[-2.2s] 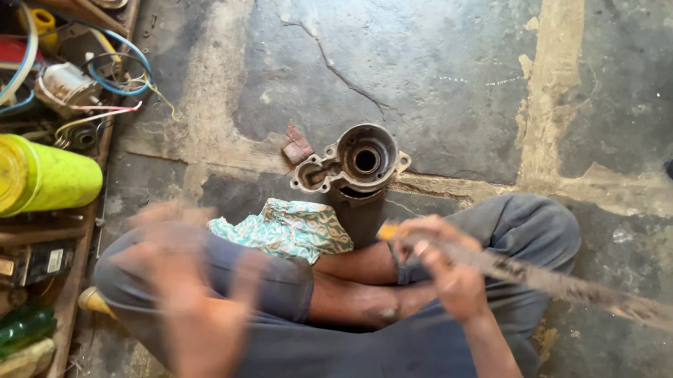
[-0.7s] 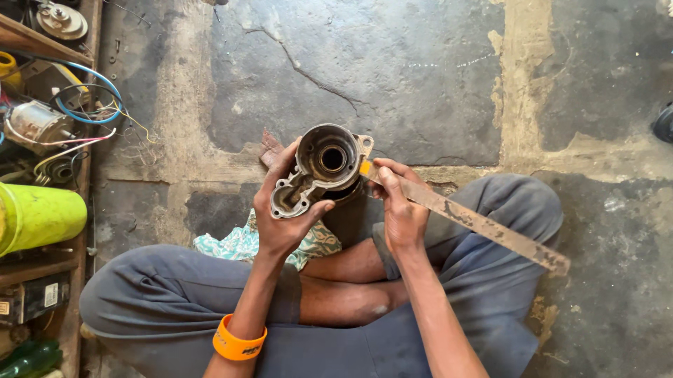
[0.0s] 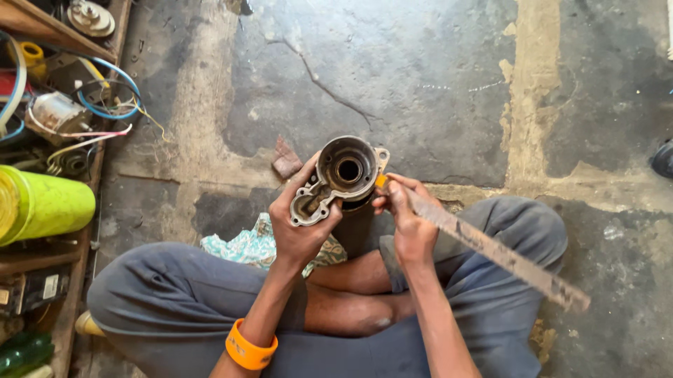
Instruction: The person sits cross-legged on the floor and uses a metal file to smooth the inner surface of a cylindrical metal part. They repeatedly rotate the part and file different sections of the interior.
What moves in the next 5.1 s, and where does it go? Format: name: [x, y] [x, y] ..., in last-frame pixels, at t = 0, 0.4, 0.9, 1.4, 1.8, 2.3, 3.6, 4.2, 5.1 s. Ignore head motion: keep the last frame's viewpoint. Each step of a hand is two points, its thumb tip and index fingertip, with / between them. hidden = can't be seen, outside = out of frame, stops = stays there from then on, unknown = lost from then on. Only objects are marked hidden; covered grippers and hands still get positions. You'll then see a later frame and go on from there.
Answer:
long flat rusty metal blade with orange tip: [482, 243] [489, 252] [481, 252] [482, 238] [483, 249] [449, 219] [475, 226] [456, 228] [480, 222]
right hand: [395, 186]/[390, 177] [398, 187]/[393, 178] [397, 191]/[393, 182] [394, 186]/[388, 178] [392, 190]/[387, 182] [392, 179]/[385, 170] [394, 176]/[385, 172] [394, 180]/[386, 173] [416, 181]/[402, 174]

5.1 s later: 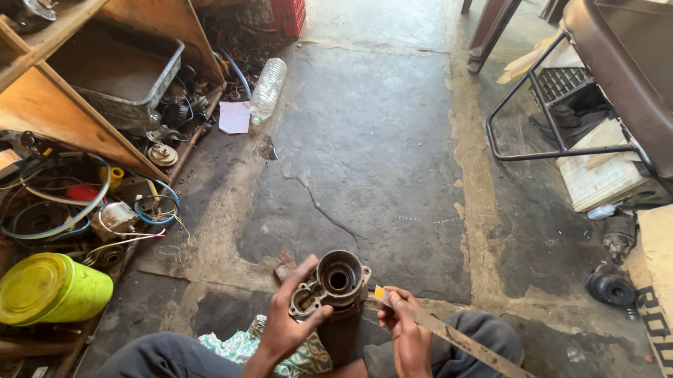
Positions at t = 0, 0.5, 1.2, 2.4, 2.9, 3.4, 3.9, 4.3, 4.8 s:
long flat rusty metal blade with orange tip: [459, 339] [468, 349] [463, 316] [489, 306] [465, 305] [465, 299] [455, 286] [467, 277] [470, 279]
left hand: [331, 307]/[312, 257] [358, 307]/[351, 230] [352, 309]/[355, 238] [353, 306]/[356, 244] [352, 306]/[356, 243] [351, 309]/[358, 244] [352, 307]/[359, 243] [350, 305]/[362, 244] [350, 307]/[364, 247]
right hand: [397, 295]/[386, 288] [369, 308]/[363, 297] [368, 291]/[372, 288] [371, 286]/[369, 295] [374, 284]/[370, 289] stops

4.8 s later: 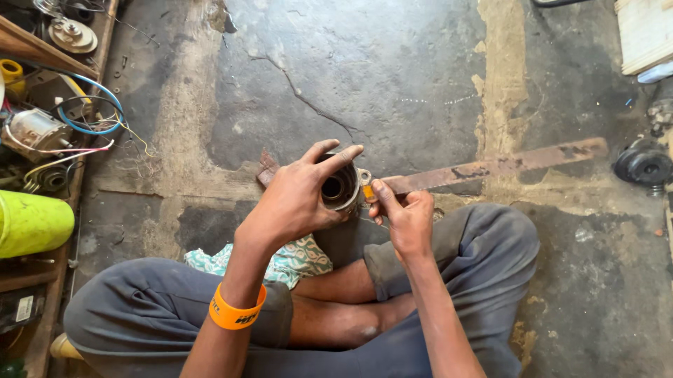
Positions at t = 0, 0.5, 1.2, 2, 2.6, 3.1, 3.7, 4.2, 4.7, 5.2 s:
cylindrical cast metal housing: [333, 185] [333, 186] [329, 190] stops
long flat rusty metal blade with orange tip: [484, 169] [484, 188] [479, 203] [465, 214] [456, 217] [456, 225] [453, 260] [428, 283] [438, 289] [448, 280]
left hand: [347, 212]/[360, 144] [347, 214]/[356, 144] [347, 212]/[342, 141] [345, 213]/[336, 143] [343, 213]/[334, 143] [345, 217]/[331, 147] [329, 224]/[339, 154] [327, 226]/[338, 155] [337, 221]/[344, 153] [336, 220]/[345, 150]
right hand: [376, 183]/[370, 189] [373, 188]/[365, 198] [369, 187]/[361, 193] [362, 193]/[353, 198] [357, 193]/[349, 198] [355, 199]/[361, 183] [343, 210]/[345, 221] [347, 206]/[337, 223] [351, 206]/[339, 226] [355, 208]/[343, 217]

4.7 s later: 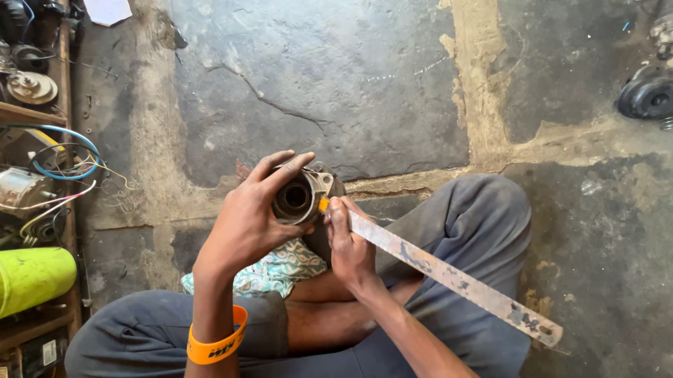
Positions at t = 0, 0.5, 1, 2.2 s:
long flat rusty metal blade with orange tip: [439, 271] [447, 261] [449, 253] [443, 259]

